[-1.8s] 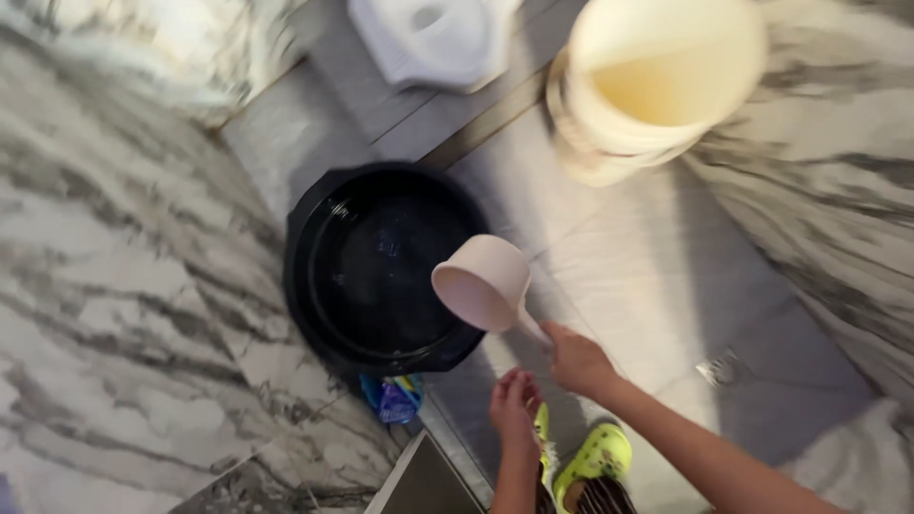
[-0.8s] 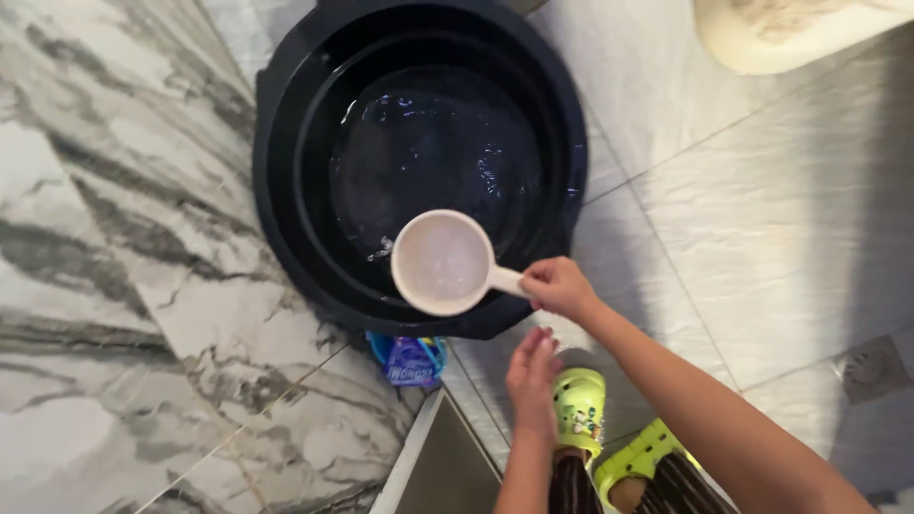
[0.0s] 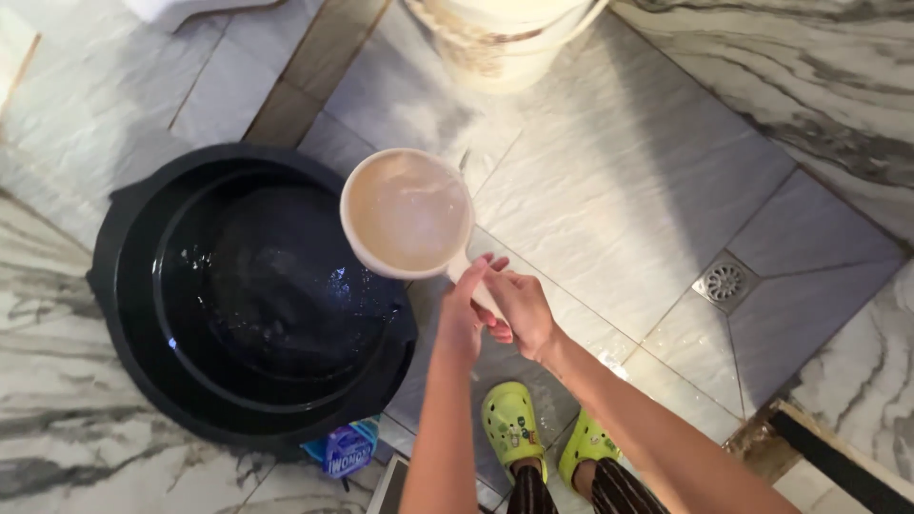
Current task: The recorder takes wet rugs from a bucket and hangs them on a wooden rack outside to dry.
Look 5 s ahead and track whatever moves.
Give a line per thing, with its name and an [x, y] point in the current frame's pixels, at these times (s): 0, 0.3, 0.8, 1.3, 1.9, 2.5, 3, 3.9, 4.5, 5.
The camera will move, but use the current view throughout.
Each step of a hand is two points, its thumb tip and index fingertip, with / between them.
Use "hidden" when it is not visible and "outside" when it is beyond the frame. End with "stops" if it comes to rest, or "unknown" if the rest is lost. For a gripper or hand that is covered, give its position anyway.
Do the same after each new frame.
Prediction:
pale pink plastic water dipper: [408, 214] [471, 234] [595, 229] [626, 261] [827, 389] outside outside [328, 488] outside hidden
left hand: [478, 266]/[493, 260] [558, 285]/[561, 265] [606, 272]/[622, 267] [618, 300]/[625, 283] [745, 357]/[744, 338] [860, 373]/[858, 341] outside outside/[432, 503] outside unknown
right hand: [482, 271]/[480, 300] [560, 288]/[541, 304] [596, 269]/[591, 262] [637, 264]/[626, 265] [752, 307]/[733, 295] [877, 370]/[844, 345] [837, 352]/[849, 323] [532, 390]/[531, 333] outside unknown

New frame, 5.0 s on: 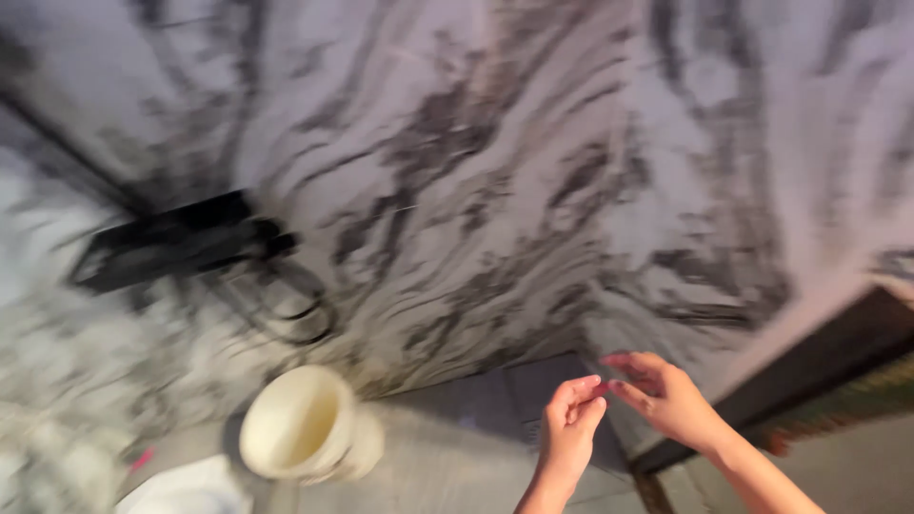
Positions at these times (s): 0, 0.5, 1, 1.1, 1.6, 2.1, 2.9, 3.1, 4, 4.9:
left hand: [600, 400]/[598, 380] [882, 486]/[885, 468] outside outside outside outside outside outside outside outside
right hand: [617, 385]/[609, 356] [887, 488]/[858, 462] outside outside outside outside outside outside outside outside

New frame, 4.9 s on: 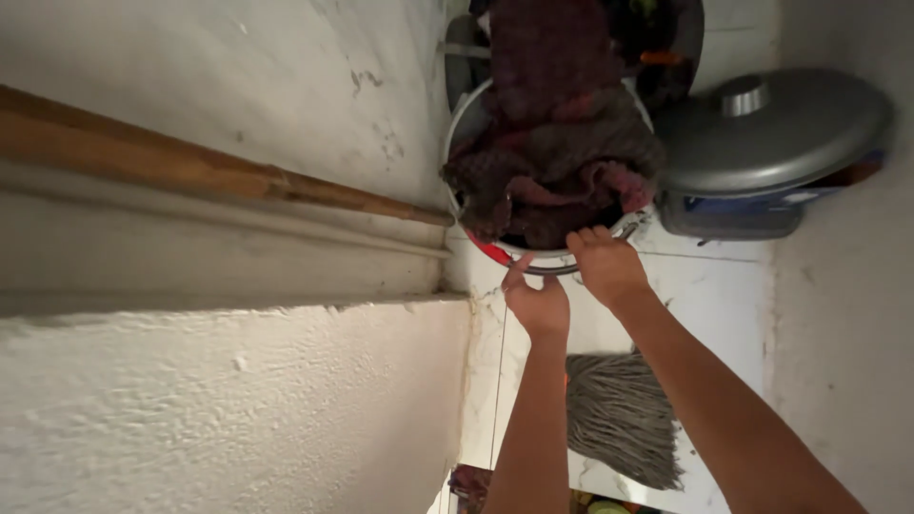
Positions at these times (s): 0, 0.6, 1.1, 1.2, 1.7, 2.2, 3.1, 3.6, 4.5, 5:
grey bucket of dark wet rugs: [550, 174] [582, 253] [580, 267] [580, 267] [579, 267] [591, 266] [702, 377] outside hidden hidden
left hand: [545, 276]/[530, 257] [529, 305]/[502, 292] [491, 351]/[520, 351] [500, 358]/[535, 357] [563, 368]/[536, 348] [539, 292]/[537, 295] [824, 412]/[785, 402] unknown
right hand: [586, 261]/[580, 248] [585, 372]/[582, 365] [675, 346]/[658, 343] [662, 345]/[621, 341] [623, 361]/[632, 354] [558, 286]/[566, 293] [718, 465]/[714, 453] outside unknown

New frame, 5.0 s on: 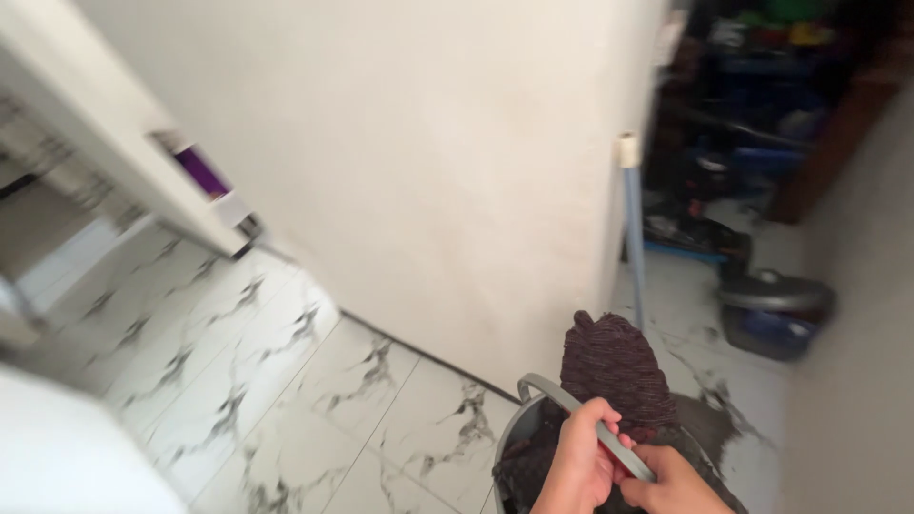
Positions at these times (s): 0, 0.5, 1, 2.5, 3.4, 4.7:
grey bucket of dark wet rugs: [607, 464] [498, 454] [438, 434] outside [189, 313] [136, 157]
left hand: [611, 409]/[606, 424] [478, 421]/[476, 435] [411, 394]/[413, 410] [193, 504]/[211, 501] [137, 310]/[139, 324] [108, 141]/[107, 150]
right hand: [630, 486]/[619, 479] [528, 469]/[509, 460] [460, 443]/[451, 442] [298, 506]/[299, 507] [200, 316]/[197, 320] [125, 150]/[129, 153]

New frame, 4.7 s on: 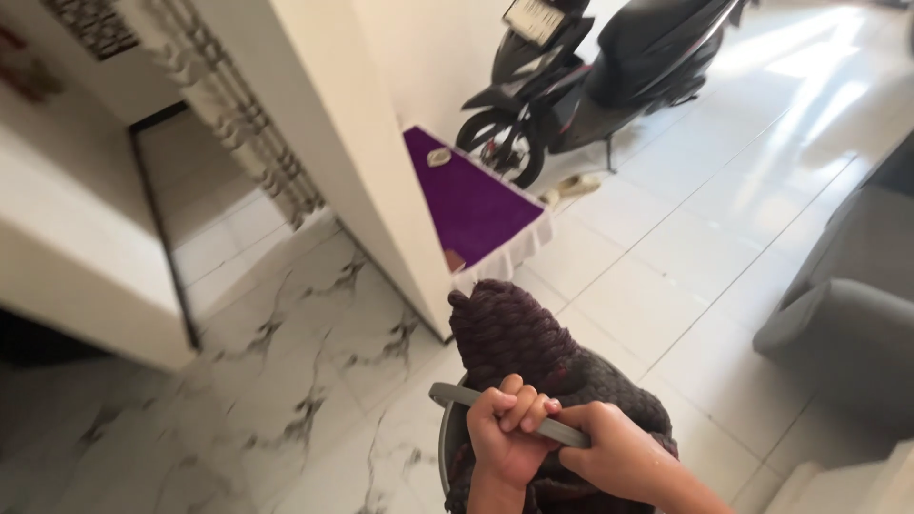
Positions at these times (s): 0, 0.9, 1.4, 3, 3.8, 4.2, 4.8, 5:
grey bucket of dark wet rugs: [554, 435] [628, 147] [732, 63] outside outside outside outside outside
left hand: [510, 397]/[496, 414] [634, 103]/[626, 115] [738, 28]/[727, 37] outside outside outside outside outside
right hand: [562, 454]/[548, 432] [660, 175]/[654, 177] [752, 77]/[751, 84] outside outside outside outside outside

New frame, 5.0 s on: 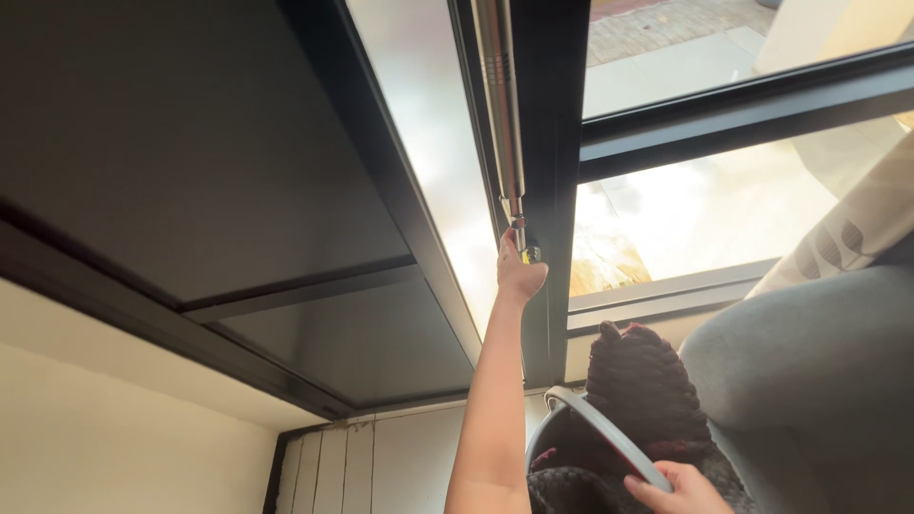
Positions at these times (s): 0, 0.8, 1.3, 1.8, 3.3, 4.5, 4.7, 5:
grey bucket of dark wet rugs: [631, 464] [677, 482] outside [647, 505] [405, 109] outside outside outside
dark door with glass strip and metal handle: [336, 264] [343, 317] [272, 363] [136, 510] hidden hidden hidden hidden
left hand: [541, 265]/[512, 229] [612, 373]/[615, 349] [569, 447]/[544, 421] [565, 438]/[620, 467] [389, 76]/[397, 79] outside outside outside
right hand: [628, 481]/[636, 486] [671, 470]/[677, 476] [669, 512]/[674, 511] [608, 492]/[618, 493] [406, 115]/[417, 113] outside outside outside

